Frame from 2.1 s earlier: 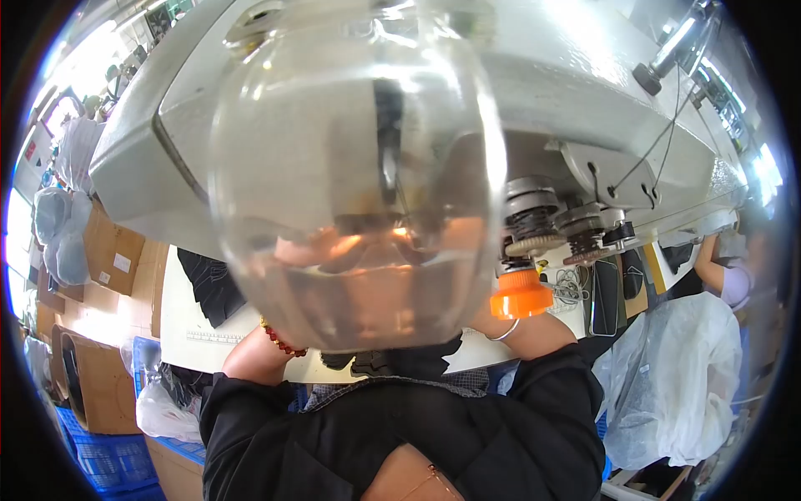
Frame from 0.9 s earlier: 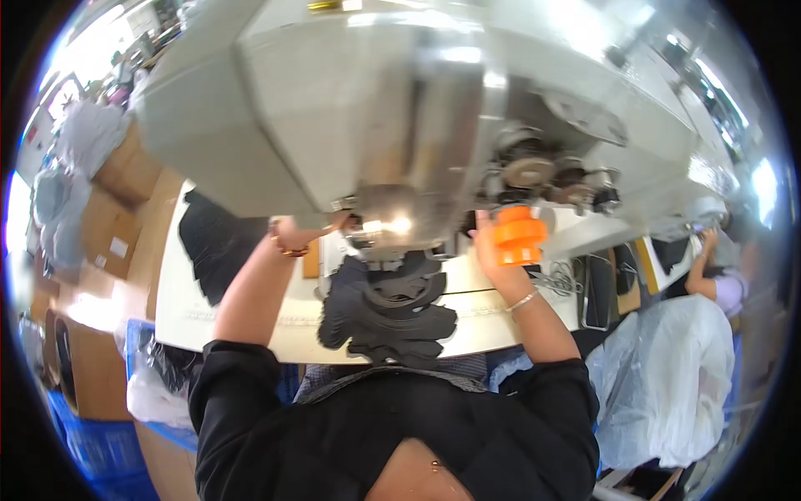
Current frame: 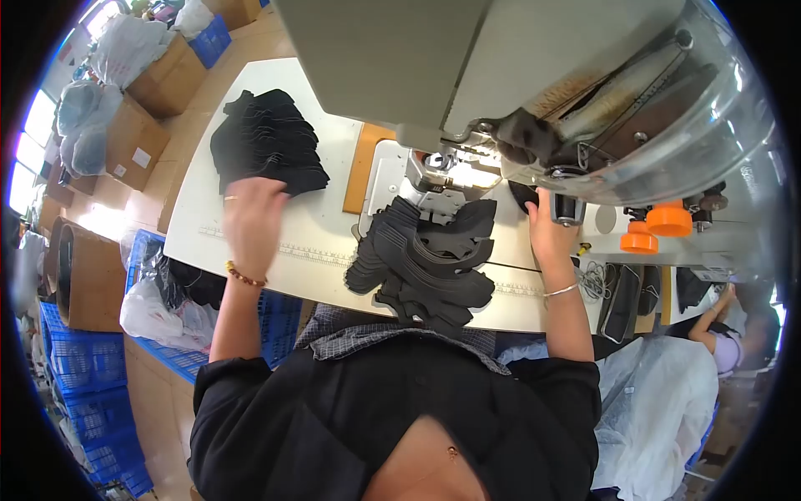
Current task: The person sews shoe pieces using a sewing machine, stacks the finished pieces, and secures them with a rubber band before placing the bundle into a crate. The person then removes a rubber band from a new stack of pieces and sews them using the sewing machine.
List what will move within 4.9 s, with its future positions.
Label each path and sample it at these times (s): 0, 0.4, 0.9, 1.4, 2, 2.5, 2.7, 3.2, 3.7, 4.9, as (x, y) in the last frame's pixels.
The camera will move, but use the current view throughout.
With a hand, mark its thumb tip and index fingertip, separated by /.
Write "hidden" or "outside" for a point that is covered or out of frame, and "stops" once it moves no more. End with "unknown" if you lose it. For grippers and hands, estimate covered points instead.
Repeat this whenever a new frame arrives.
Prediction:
black curved shoe piece: (439, 261) (442, 257) (451, 244) (432, 265) (434, 267) (434, 267) (436, 267) (439, 271) stops
small black oval fabric piece: (523, 197) (526, 222) hidden hidden hidden hidden hidden hidden hidden hidden
left hand: (280, 200)/(279, 193) (390, 279)/(409, 265) (423, 217)/(448, 210) (420, 211)/(428, 195) (421, 203)/(437, 190) (435, 204)/(446, 191) (441, 206)/(442, 191) (443, 208)/(452, 195) (426, 219)/(442, 193) (427, 210)/(447, 191)
right hand: (528, 204)/(539, 185) (548, 218)/(543, 200) (509, 216)/(515, 222) (478, 214)/(501, 217) (499, 220)/(496, 193) (498, 213)/(506, 215) (502, 210)/(511, 214) (500, 207)/(504, 210) (481, 236)/(485, 212) (462, 250)/(483, 235)

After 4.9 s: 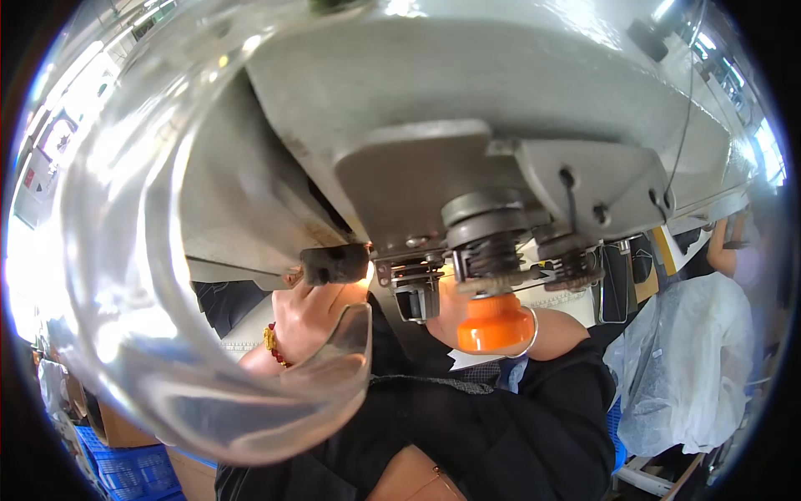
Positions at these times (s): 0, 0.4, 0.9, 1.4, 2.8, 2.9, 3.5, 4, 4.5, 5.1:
left hand: (354, 296)/(362, 275) (351, 290)/(353, 269) (348, 298)/(340, 295) (350, 293)/(357, 268) (364, 312)/(365, 300) (368, 309)/(367, 293) (349, 287)/(343, 279) (357, 276)/(349, 284) (349, 272)/(343, 278) (316, 198)/(316, 182)
right hand: (395, 323)/(414, 300) (401, 314)/(399, 289) (413, 296)/(399, 281) (415, 293)/(393, 281) (418, 287)/(399, 268) (416, 289)/(397, 270) (405, 295)/(404, 279) (407, 293)/(409, 280) (408, 294)/(391, 280) (481, 244)/(489, 242)

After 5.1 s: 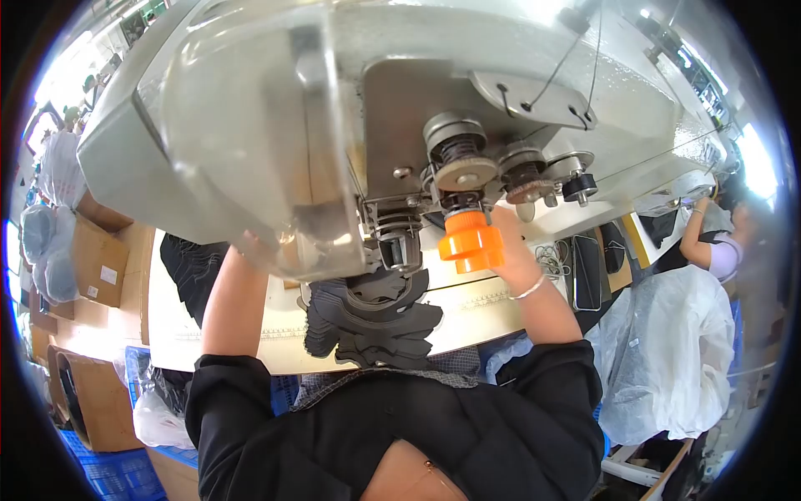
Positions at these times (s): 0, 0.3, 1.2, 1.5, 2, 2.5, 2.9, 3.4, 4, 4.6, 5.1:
black curved shoe piece: hidden (240, 268) (214, 286) stops
black curved shoe piece: (382, 307) (382, 307) (382, 307) (380, 301) (370, 290) (373, 306) (378, 311) stops
left hand: (298, 184)/(299, 169) (255, 199)/(255, 191) (313, 327)/(315, 311) (333, 333)/(340, 318) (326, 283)/(335, 271) (323, 275)/(327, 258) (324, 267)/(333, 253) (327, 269)/(336, 255) (348, 277)/(349, 261) (347, 273)/(344, 260) (342, 268)/(338, 254)
right hand: (456, 231)/(463, 229) (451, 224)/(457, 212) (443, 228)/(454, 208) (466, 225)/(459, 209) (407, 253)/(404, 250) (395, 256)/(409, 248) (414, 255)/(398, 234) (422, 244)/(419, 240) (405, 246)/(419, 243) (410, 254)/(413, 249) (379, 298)/(375, 265)

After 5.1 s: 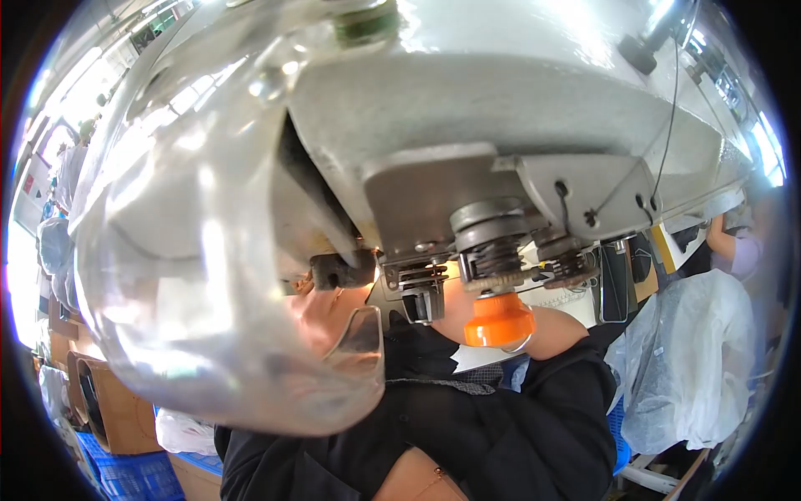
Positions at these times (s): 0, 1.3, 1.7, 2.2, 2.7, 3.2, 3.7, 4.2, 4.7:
left hand: (366, 296)/(361, 283) (352, 295)/(360, 274) (348, 295)/(352, 268) (359, 301)/(354, 283) (355, 290)/(352, 282) (360, 306)/(355, 309) (363, 303)/(361, 309) (355, 285)/(360, 272) (361, 295)/(355, 282)
right hand: (404, 324)/(400, 292) (398, 325)/(410, 303) (411, 314)/(408, 286) (410, 312)/(403, 296) (413, 303)/(395, 282) (424, 289)/(430, 284) (435, 294)/(438, 287) (420, 291)/(411, 279) (405, 296)/(405, 282)

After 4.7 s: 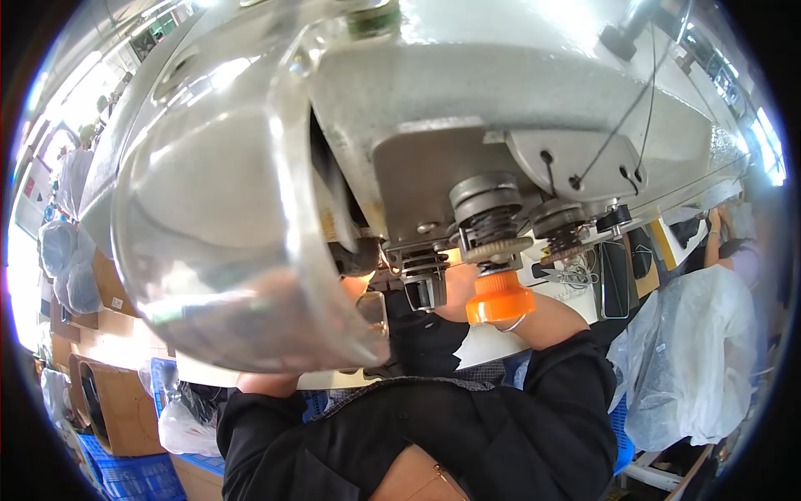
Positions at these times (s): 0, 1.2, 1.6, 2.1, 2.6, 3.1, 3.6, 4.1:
black curved shoe piece: (411, 326) hidden hidden (238, 308) (231, 320) (231, 320) (231, 320) hidden
small black oval fabric piece: hidden hidden (458, 236) (462, 235) (461, 233) (425, 292) hidden hidden
left hand: (364, 290)/(358, 277) (269, 233)/(284, 216) (285, 232)/(282, 231) (216, 321)/(218, 321) (332, 343)/(333, 329) (356, 350)/(364, 334) (356, 298)/(360, 285) (357, 297)/(360, 282)
right hand: (408, 291)/(407, 277) (449, 284)/(459, 280) (476, 251)/(484, 235) (471, 244)/(477, 229) (469, 237)/(477, 224) (450, 281)/(435, 265) (426, 280)/(439, 279) (428, 276)/(438, 270)

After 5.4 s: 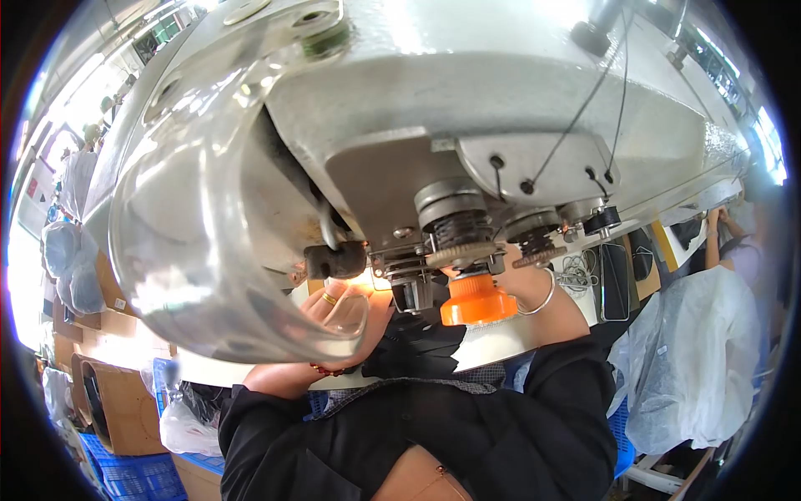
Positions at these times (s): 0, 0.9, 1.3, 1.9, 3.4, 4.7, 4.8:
left hand: (377, 301)/(381, 296) (362, 290)/(367, 279) (351, 296)/(344, 286) (358, 302)/(364, 289) (354, 295)/(353, 285) (360, 300)/(375, 289) (358, 304)/(373, 295)
right hand: (427, 264)/(435, 263) (402, 314)/(417, 303) (409, 310)/(415, 305) (405, 311)/(419, 309) (401, 307)/(394, 286) (414, 286)/(425, 283) (415, 286)/(420, 281)

